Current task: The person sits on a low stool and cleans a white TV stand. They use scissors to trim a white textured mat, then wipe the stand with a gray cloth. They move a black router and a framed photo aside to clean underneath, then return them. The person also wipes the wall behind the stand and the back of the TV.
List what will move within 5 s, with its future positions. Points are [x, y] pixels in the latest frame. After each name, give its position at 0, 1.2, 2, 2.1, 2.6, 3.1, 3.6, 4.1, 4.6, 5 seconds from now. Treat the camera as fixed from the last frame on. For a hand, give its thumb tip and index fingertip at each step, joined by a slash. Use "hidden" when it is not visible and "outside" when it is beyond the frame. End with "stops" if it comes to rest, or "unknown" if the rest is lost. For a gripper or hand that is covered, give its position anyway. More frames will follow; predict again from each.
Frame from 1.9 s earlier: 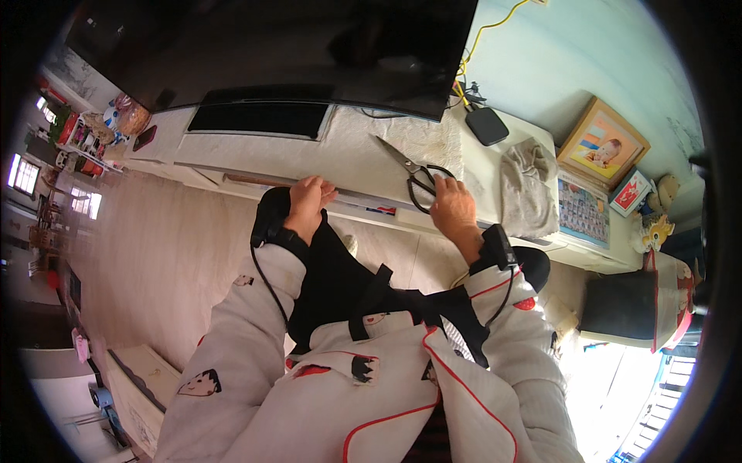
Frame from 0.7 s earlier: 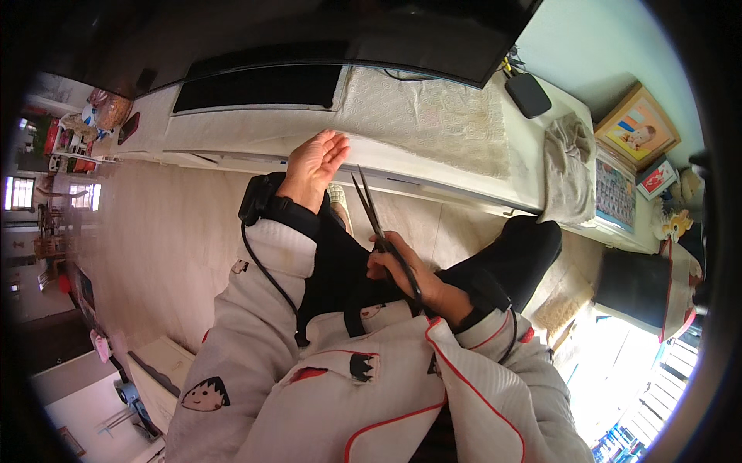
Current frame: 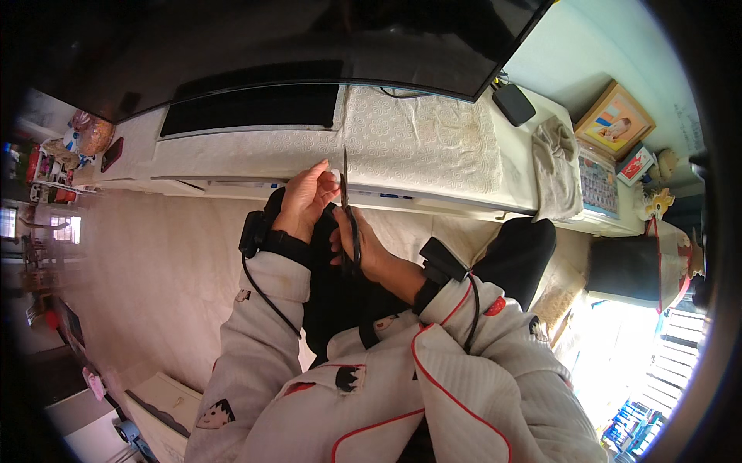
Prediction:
black-handled scissors: [345, 206] [348, 180] [367, 214] [394, 220] [556, 170] stops
white textured mat: [420, 144] [417, 143] [417, 142] [418, 143] [421, 143] [428, 135] [440, 131] [434, 128] [440, 137] [440, 141]
left hand: [323, 161]/[324, 170] [323, 159]/[323, 171] [316, 155]/[323, 165] [315, 158]/[324, 168] [318, 166]/[328, 178] [302, 154]/[314, 157] [320, 156]/[337, 163] [347, 141]/[328, 110] [343, 143]/[324, 112] [341, 144]/[322, 112]
right hand: [332, 210]/[331, 218] [343, 181]/[339, 200] [356, 224]/[367, 217] [396, 243]/[406, 222] [556, 188]/[565, 171] [372, 194]/[366, 154] [395, 153]/[394, 145] [419, 131]/[422, 135] [452, 141]/[452, 149] [460, 153]/[459, 162]

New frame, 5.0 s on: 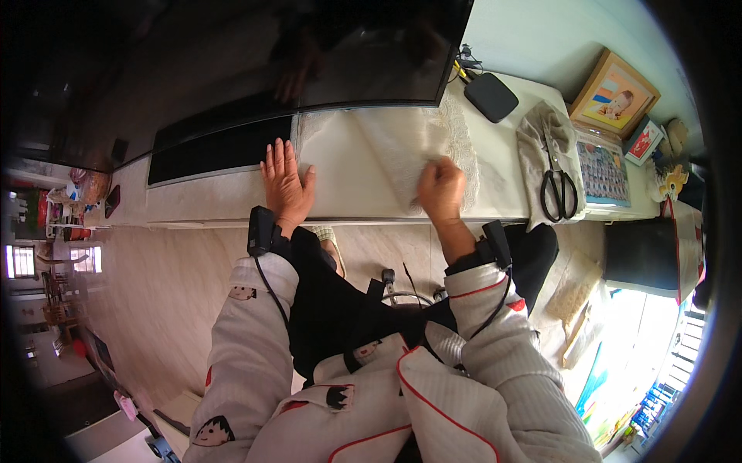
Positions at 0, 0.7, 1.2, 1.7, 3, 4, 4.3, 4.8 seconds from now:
white textured mat: [412, 153] [495, 156] [517, 158] [467, 193] [434, 193] [431, 188] [432, 187] [402, 211]
white router with antennas: hidden hidden hidden hidden [358, 63] [353, 61] [352, 55] [362, 43]
left hand: [311, 170]/[287, 142] [305, 168]/[282, 140] [303, 167]/[280, 140] [398, 161]/[387, 147] [415, 157]/[411, 151] [416, 160]/[413, 152] [416, 161]/[412, 154] [379, 196]/[376, 192]
right hand: [435, 163]/[436, 173] [536, 186]/[528, 184] [565, 187]/[556, 189] [473, 257]/[472, 246] [421, 91]/[422, 84] [380, 94]/[380, 67] [380, 83]/[380, 52] [387, 70]/[387, 38]

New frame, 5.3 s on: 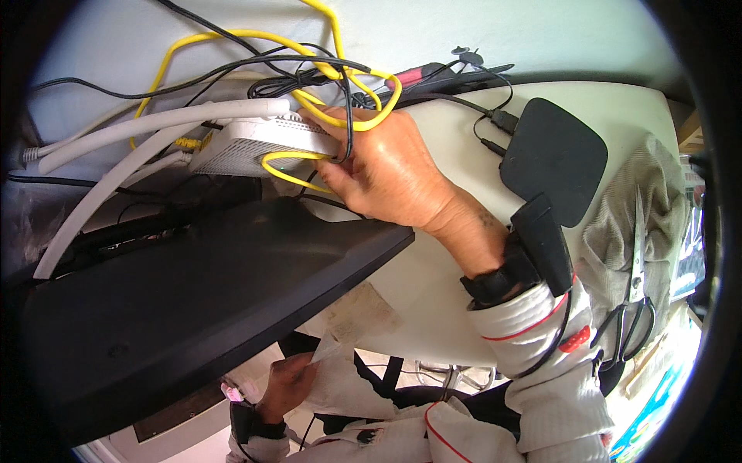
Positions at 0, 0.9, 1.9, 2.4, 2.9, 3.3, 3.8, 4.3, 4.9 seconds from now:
white textured mat: [345, 353] [342, 321] [322, 329] [333, 323] [326, 346] [323, 347] [331, 337] [328, 342] [325, 345]
white router with antennas: [261, 148] [260, 148] [280, 138] hidden hidden hidden hidden hidden hidden
left hand: [314, 365]/[321, 355] [318, 281]/[283, 258] [294, 279]/[293, 256] [308, 269]/[299, 248] [313, 276]/[300, 255] [302, 246]/[284, 222] [298, 240]/[284, 220] stops
right hand: [331, 162]/[300, 106] [337, 156]/[314, 105] [353, 151]/[340, 102] [409, 151]/[403, 92] [485, 242]/[501, 221] [324, 258]/[319, 216] [337, 255]/[324, 222] [339, 270]/[326, 242] [352, 273]/[331, 254]

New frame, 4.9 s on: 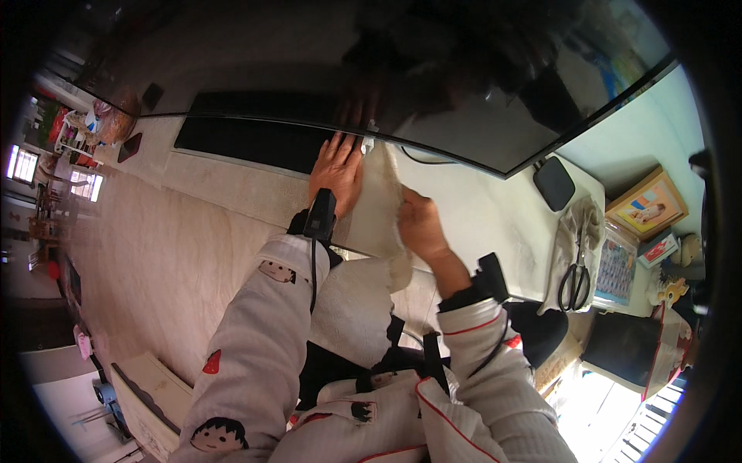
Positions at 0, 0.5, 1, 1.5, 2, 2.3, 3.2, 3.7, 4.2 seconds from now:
black-handled scissors: [580, 259] [580, 259] [580, 259] [579, 262] [588, 274] [410, 262] [375, 186] [376, 161] [387, 204]
white textured mat: [371, 257] [387, 268] [429, 244] stops
left hand: [356, 161]/[363, 139] [358, 165]/[371, 141] [352, 164]/[364, 147] [354, 167]/[358, 148] [361, 169]/[361, 150] [364, 168]/[358, 157] stops
right hand: [407, 205]/[397, 183] [406, 186]/[398, 159] [484, 229]/[482, 215] [569, 286]/[587, 270] [571, 306]/[591, 274] [403, 286]/[412, 270] [373, 186]/[374, 198] [376, 161]/[374, 176] [390, 210]/[388, 215]

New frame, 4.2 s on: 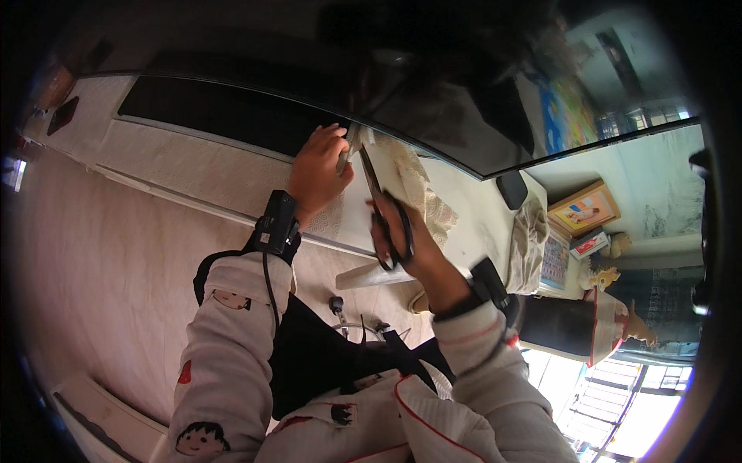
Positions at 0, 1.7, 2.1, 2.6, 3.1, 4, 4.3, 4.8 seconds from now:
black-handled scissors: [378, 197] [528, 251] stops
white textured mat: [422, 203] [398, 258] [423, 199] [508, 256] [595, 319] [545, 362] stops
left hand: [346, 162]/[344, 147] [355, 151]/[361, 130] [352, 146]/[359, 132] [369, 174]/[378, 160] [408, 294]/[423, 284] [388, 276]/[403, 261] [363, 281]/[376, 264] [351, 287]/[361, 270]
right hand: [382, 203]/[371, 207] [383, 160]/[384, 158] [397, 212]/[408, 213] [504, 275]/[503, 288] [629, 333]/[621, 333] [556, 325]/[565, 319] [510, 230]/[530, 207] [487, 190]/[507, 169]

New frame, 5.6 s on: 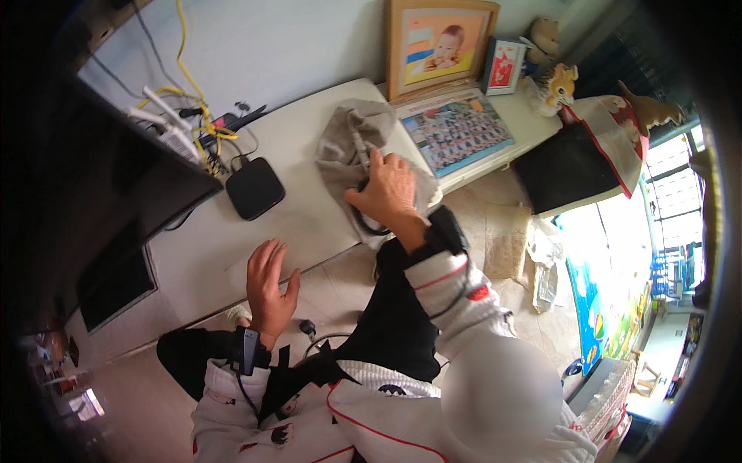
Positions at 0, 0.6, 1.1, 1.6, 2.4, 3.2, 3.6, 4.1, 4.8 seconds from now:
black-handled scissors: [369, 169] [494, 119] [488, 109] [390, 175] [515, 131] [528, 138] [461, 230] [206, 353] [128, 330]
black square set-top box: [255, 189] [255, 189] [257, 183] [241, 212] [231, 230] [223, 233] [231, 224] stops
gray cloth: [365, 156] [441, 133] stops
left hand: [294, 273]/[284, 246] [279, 241]/[240, 213] [291, 187]/[233, 173] [260, 224]/[215, 198] [246, 246]/[203, 221] [236, 247]/[195, 225] [269, 238]/[205, 226] [235, 350]/[236, 331] [130, 341]/[130, 341]
right hand: [356, 191]/[376, 151] [479, 108]/[473, 112] [477, 102]/[475, 95] [371, 178]/[387, 166] [510, 130]/[512, 135] [526, 143]/[535, 125] [461, 233]/[457, 204] [257, 322]/[238, 296] [444, 177]/[441, 165]

